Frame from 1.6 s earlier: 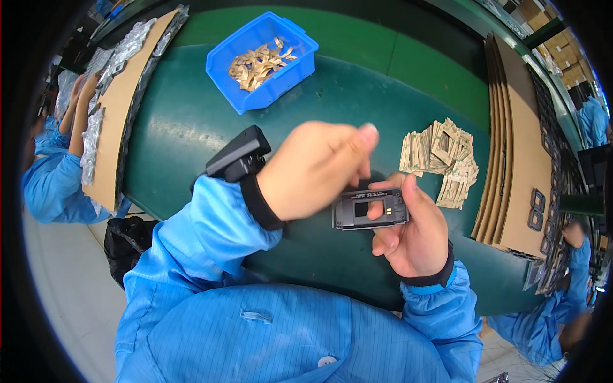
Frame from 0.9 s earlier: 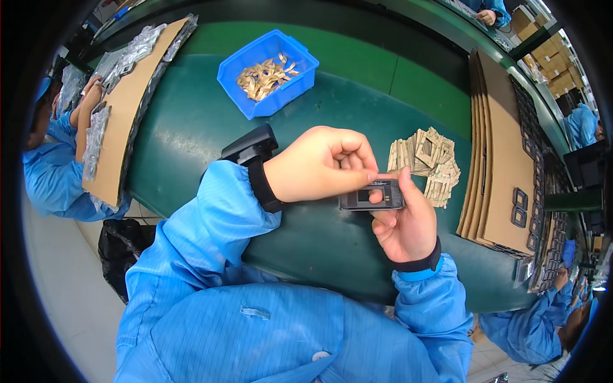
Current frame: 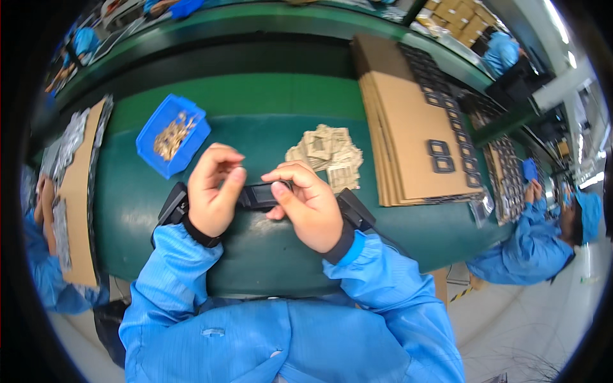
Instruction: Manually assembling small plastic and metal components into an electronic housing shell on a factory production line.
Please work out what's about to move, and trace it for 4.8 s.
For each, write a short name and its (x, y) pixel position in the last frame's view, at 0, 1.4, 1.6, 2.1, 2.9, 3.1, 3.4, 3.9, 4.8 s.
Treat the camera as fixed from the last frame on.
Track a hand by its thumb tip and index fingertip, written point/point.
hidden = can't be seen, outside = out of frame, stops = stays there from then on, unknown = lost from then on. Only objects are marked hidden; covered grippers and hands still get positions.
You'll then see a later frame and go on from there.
black housing shell with adhesive frame: (261, 196) hidden hidden hidden hidden hidden hidden (437, 137) (437, 137)
black housing shell with adhesive frame: (438, 148) (433, 139) (429, 126) (426, 112) hidden hidden hidden (436, 112) (436, 112)
left hand: (244, 173)/(240, 160) (256, 166)/(251, 147) stops
right hand: (274, 186)/(265, 179) (413, 184)/(433, 149) (415, 167)/(432, 136) (411, 148)/(427, 116) (413, 141)/(435, 112) (411, 144)/(432, 113) (408, 141)/(428, 110) (466, 114)/(466, 110) (462, 121)/(459, 126)

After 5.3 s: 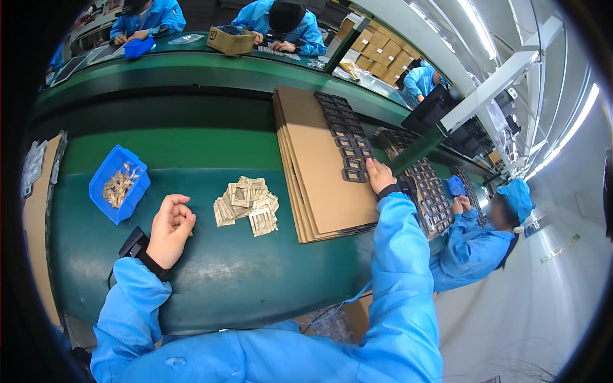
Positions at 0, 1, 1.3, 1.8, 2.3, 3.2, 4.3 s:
right hand: (367, 161)/(368, 161) (350, 188)/(350, 175) (346, 183)/(346, 168) (342, 180)/(345, 166) (344, 198)/(349, 186) (355, 186)/(364, 172) (367, 177)/(364, 163)

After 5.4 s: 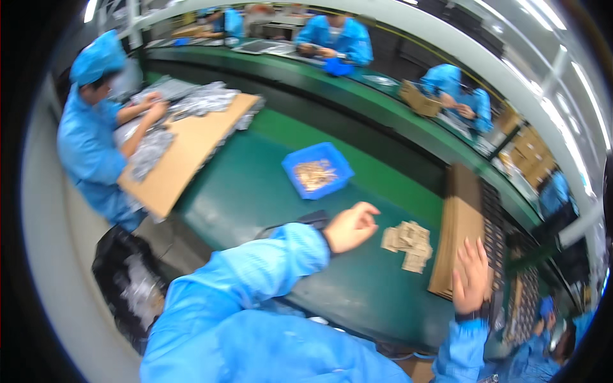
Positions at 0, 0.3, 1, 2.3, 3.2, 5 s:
silver housing shell: hidden hidden hidden (316, 250) hidden (350, 246)
bunch of clear plastic bags: (150, 153) (150, 153) (150, 153) (290, 235) (339, 236) (383, 263)
left hand: (373, 227)/(375, 214) (366, 238)/(364, 245) (146, 153)/(143, 138) (296, 281)/(313, 254) (304, 250)/(313, 246) (357, 229)/(354, 223)
right hand: (459, 271)/(460, 251) (365, 368)/(344, 355) (344, 264)/(331, 260) (338, 261)/(335, 252) (359, 263)/(354, 254) (390, 235)/(386, 239)

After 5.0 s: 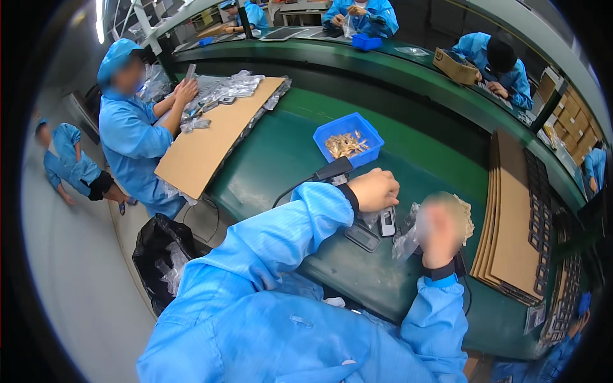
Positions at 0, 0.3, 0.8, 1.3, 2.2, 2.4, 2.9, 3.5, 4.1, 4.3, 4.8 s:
bunch of clear plastic bags: (407, 237) (420, 226) (446, 223) (412, 231) (377, 234) (372, 234) (178, 265) hidden hidden hidden hidden
left hand: (395, 203)/(391, 196) (390, 198)/(390, 198) (400, 170)/(409, 175) (427, 203)/(429, 192) (396, 246)/(413, 236) (349, 235)/(367, 230) (177, 267)/(169, 253) (215, 232)/(221, 241) (375, 137)/(381, 153) (372, 215)/(381, 224) (364, 214)/(383, 231)
right hand: (429, 210)/(425, 213) (444, 209)/(435, 209) (467, 206)/(451, 200) (426, 214)/(424, 212) (405, 232)/(399, 216) (396, 254)/(383, 228) (394, 245)/(389, 237) (444, 230)/(437, 228) (477, 207)/(483, 205) (445, 230)/(454, 215) (453, 220)/(455, 216)

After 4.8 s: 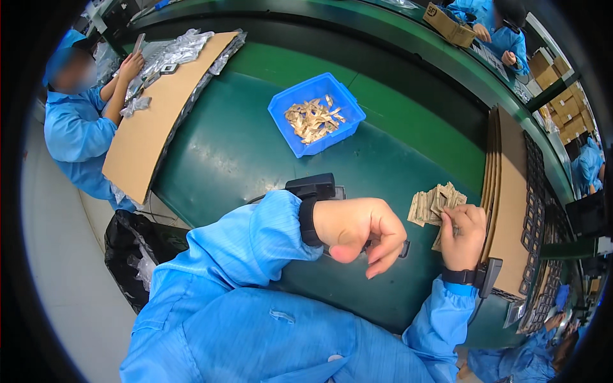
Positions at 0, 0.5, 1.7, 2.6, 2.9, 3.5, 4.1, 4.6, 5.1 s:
paper-backed adhesive frame: hidden hidden (415, 220) (417, 217) (416, 210) (403, 223) (403, 234) (403, 235) (401, 226)
left hand: (340, 258)/(365, 256) (409, 223)/(397, 220) (406, 226)/(406, 219) (312, 116)/(306, 115) (330, 119)/(328, 109) (395, 215)/(402, 209) (393, 229)/(402, 221) (394, 227)/(399, 222) (322, 112)/(321, 107)
right hand: (446, 217)/(449, 213) (451, 215)/(454, 210) (416, 230)/(421, 217) (435, 221)/(431, 217) (426, 221)/(424, 217) (412, 228)/(410, 215) (407, 229)/(403, 225) (407, 231)/(403, 229) (416, 226)/(410, 222)

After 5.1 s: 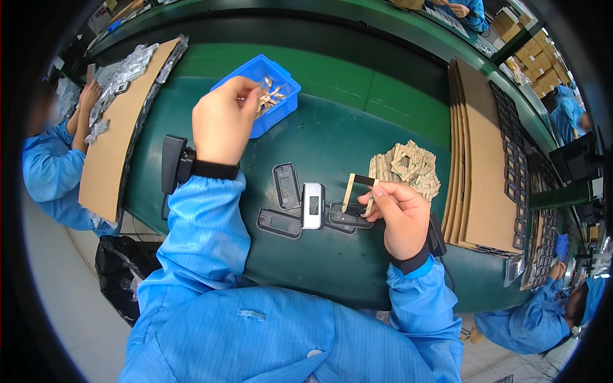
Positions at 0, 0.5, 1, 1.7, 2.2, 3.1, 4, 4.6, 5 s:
dark gray housing shell: (280, 223) (280, 223) (280, 223) (307, 266) (309, 265) (307, 265) (309, 264) stops
paper-backed adhesive frame: (360, 193) (364, 191) (324, 270) (353, 268) (322, 262) (317, 262) stops
left hand: (257, 94)/(255, 90) (334, 222)/(345, 197) (302, 280)/(301, 273) (293, 279)/(290, 264) (293, 276)/(291, 251) (294, 280)/(297, 250) (293, 277)/(301, 259) (290, 277)/(296, 271) (288, 274)/(292, 271)
right hand: (377, 191)/(369, 188) (378, 192)/(371, 192) (338, 274)/(340, 260) (366, 277)/(366, 277) (337, 268)/(336, 272) (334, 268)/(335, 272) (331, 267)/(333, 275) (330, 267)/(333, 272) (339, 267)/(344, 271)

